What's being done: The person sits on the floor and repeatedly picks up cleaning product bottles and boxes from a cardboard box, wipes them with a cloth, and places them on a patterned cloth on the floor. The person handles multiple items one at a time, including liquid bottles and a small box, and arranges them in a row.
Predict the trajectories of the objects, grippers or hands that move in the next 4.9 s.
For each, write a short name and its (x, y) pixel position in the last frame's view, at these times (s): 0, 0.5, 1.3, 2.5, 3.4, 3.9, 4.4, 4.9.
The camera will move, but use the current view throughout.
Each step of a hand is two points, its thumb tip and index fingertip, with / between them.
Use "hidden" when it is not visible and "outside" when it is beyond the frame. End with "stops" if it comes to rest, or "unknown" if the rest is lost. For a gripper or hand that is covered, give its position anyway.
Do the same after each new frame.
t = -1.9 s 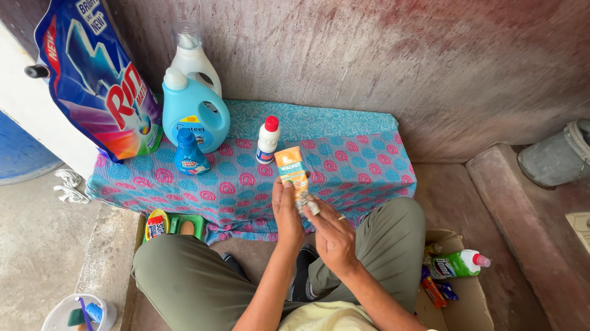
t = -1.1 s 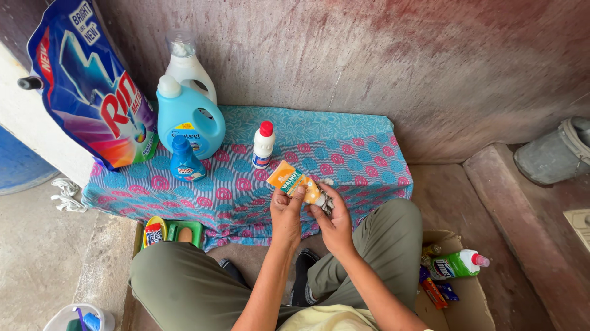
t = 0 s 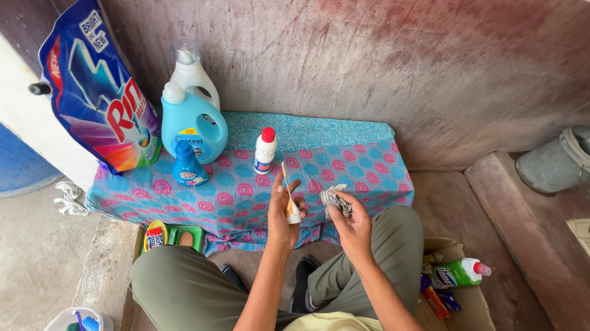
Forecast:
orange and white face scrub tube: (290, 199) (310, 198) (210, 170) (132, 177) (132, 168) (129, 166) (129, 166) hidden
small striped rag: (336, 200) (300, 211) (234, 211) (153, 207) (158, 214) (242, 247) (319, 196) (434, 227)
left hand: (280, 190)/(279, 175) (284, 193)/(311, 195) (202, 188)/(179, 167) (132, 184)/(126, 180) (137, 190)/(128, 180) (95, 263)/(91, 249) (308, 209)/(301, 193) (436, 219)/(436, 213)
right hand: (332, 210)/(333, 197) (316, 216)/(299, 211) (220, 213)/(216, 200) (145, 214)/(140, 189) (153, 221)/(144, 187) (234, 240)/(232, 235) (322, 205)/(323, 178) (441, 226)/(441, 214)

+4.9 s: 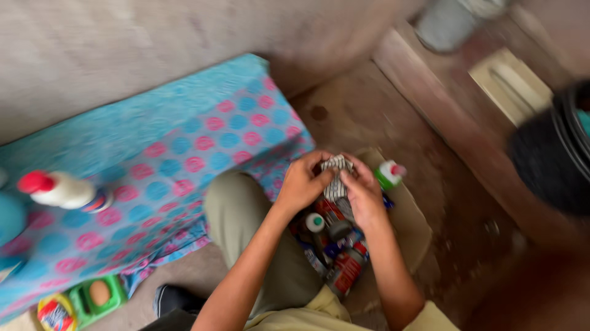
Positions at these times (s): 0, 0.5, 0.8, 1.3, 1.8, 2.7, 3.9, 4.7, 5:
small striped rag: (336, 177) (352, 199) (351, 195) hidden hidden hidden hidden (427, 194) (315, 195)
green Domex bottle: (386, 177) (386, 177) (386, 177) (386, 177) (386, 177) (386, 177) (354, 198) (394, 164) (261, 198)
grey bottle with red cap and label: hidden (350, 223) (350, 223) (334, 211) (334, 210) (372, 228) stops
left hand: (332, 172)/(332, 162) (354, 188)/(354, 183) (354, 184)/(351, 178) (330, 182)/(325, 174) (330, 181)/(325, 174) (329, 184)/(324, 176) (334, 191)/(329, 183) (342, 209)/(323, 150) (224, 255)/(250, 206)
right hand: (342, 172)/(342, 153) (366, 193)/(361, 187) (359, 191)/(355, 189) (347, 213)/(341, 215) (332, 233)/(354, 210) (317, 253)/(320, 243) (352, 208)/(367, 191) (428, 166)/(442, 132) (293, 161)/(291, 114)

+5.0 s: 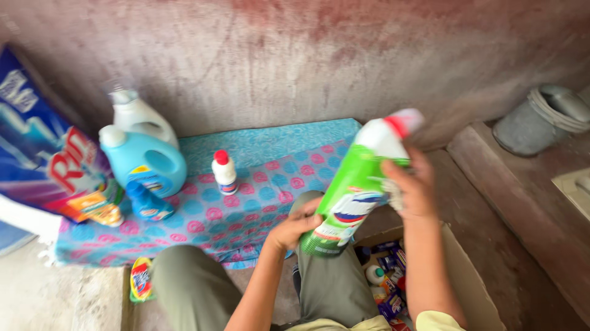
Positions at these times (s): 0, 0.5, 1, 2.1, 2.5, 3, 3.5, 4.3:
small striped rag: (394, 193) (367, 186) (341, 201) hidden hidden (339, 224) (334, 202) (326, 163)
green Domex bottle: (358, 186) (312, 199) (323, 204) (325, 190) (308, 196) (306, 195) (317, 199) (317, 203)
left hand: (322, 217)/(339, 201) (285, 199)/(329, 205) (303, 199)/(329, 206) (295, 196)/(323, 191) (309, 201)/(322, 192) (302, 200)/(320, 188) (286, 196)/(317, 190) (284, 198)/(321, 196)
right hand: (387, 164)/(390, 141) (373, 166)/(369, 155) (339, 204)/(332, 183) (322, 248)/(310, 246) (320, 254)/(334, 227) (321, 254)/(332, 230) (299, 242)/(293, 212) (310, 191)/(324, 156)

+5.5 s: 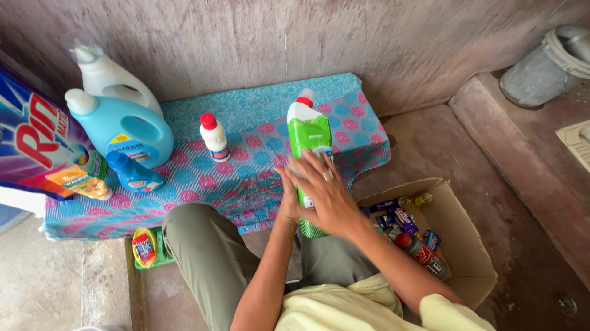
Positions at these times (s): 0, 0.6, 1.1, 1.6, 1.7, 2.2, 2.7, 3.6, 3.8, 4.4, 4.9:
small striped rag: hidden (333, 205) (351, 202) (344, 196) (342, 190) (324, 119) (328, 154) (337, 218) (333, 205) (319, 148) (339, 130)
green Domex bottle: (312, 161) (311, 169) (322, 167) (319, 164) (317, 163) (318, 167) (316, 167) (308, 162) (312, 157) (322, 189) (317, 179)
left hand: (275, 169)/(309, 154) (294, 169)/(323, 157) (313, 162)/(319, 153) (297, 158)/(316, 153) (299, 157)/(316, 153) (304, 158)/(319, 155) (300, 158)/(316, 154) (308, 161)/(303, 149) (305, 169)/(316, 148) (336, 202)/(320, 150) (322, 197)/(313, 145)
right hand: (291, 206)/(290, 171) (307, 245)/(327, 201) (322, 234)/(343, 200) (320, 238)/(338, 190) (320, 236)/(336, 186) (310, 142)/(316, 112) (311, 178)/(335, 137) (326, 234)/(324, 212) (314, 225)/(324, 179) (314, 166)/(303, 151) (348, 133)/(340, 115)

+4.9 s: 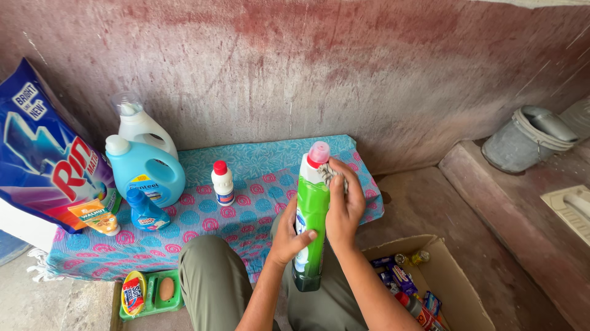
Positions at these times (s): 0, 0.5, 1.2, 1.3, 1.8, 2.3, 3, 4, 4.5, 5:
small striped rag: (331, 175) (283, 205) (228, 206) (219, 206) (250, 255) (250, 282) (278, 263) (262, 259) (276, 262) (222, 214)
green Domex bottle: (312, 219) (273, 206) (251, 231) (248, 234) (214, 232) (208, 226) (237, 226) (215, 225) (220, 227) (249, 234)
left hand: (315, 234)/(309, 189) (255, 209)/(280, 194) (226, 225)/(241, 206) (218, 223)/(241, 209) (177, 232)/(210, 196) (172, 235)/(199, 203) (214, 216)/(237, 210) (180, 228)/(212, 210) (196, 232)/(205, 212) (223, 235)/(249, 214)
right hand: (337, 178)/(332, 163) (291, 210)/(284, 190) (230, 236)/(211, 222) (221, 209)/(211, 192) (256, 258)/(243, 240) (244, 304)/(238, 291) (269, 270)/(269, 248) (258, 277)/(253, 252) (260, 277)/(266, 257) (225, 218)/(216, 189)

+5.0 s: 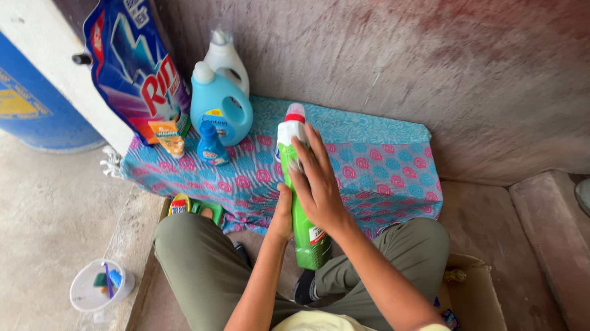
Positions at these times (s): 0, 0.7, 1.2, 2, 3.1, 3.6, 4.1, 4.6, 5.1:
small striped rag: (294, 166) (303, 223) (327, 213) (328, 132) hidden hidden (397, 192) hidden hidden
green Domex bottle: (303, 193) (266, 174) (280, 169) (313, 188) (256, 174) (276, 174) (283, 176) (292, 149) (299, 73)
small white bottle with red cap: (282, 131) (282, 131) (282, 131) (282, 131) (289, 132) (382, 129) (382, 140) stops
left hand: (280, 186)/(308, 175) (242, 172)/(271, 149) (253, 168)/(287, 154) (308, 185)/(313, 170) (244, 173)/(248, 163) (270, 172)/(268, 164) (282, 173)/(276, 164) (297, 154)/(284, 134) (289, 117)/(269, 96)
right hand: (295, 172)/(296, 140) (298, 237)/(298, 211) (298, 233)/(314, 201) (311, 139)/(318, 131) (278, 151)/(286, 129) (366, 137)/(386, 126) (369, 179)/(384, 172) (291, 199)/(286, 181) (284, 111)/(289, 96)

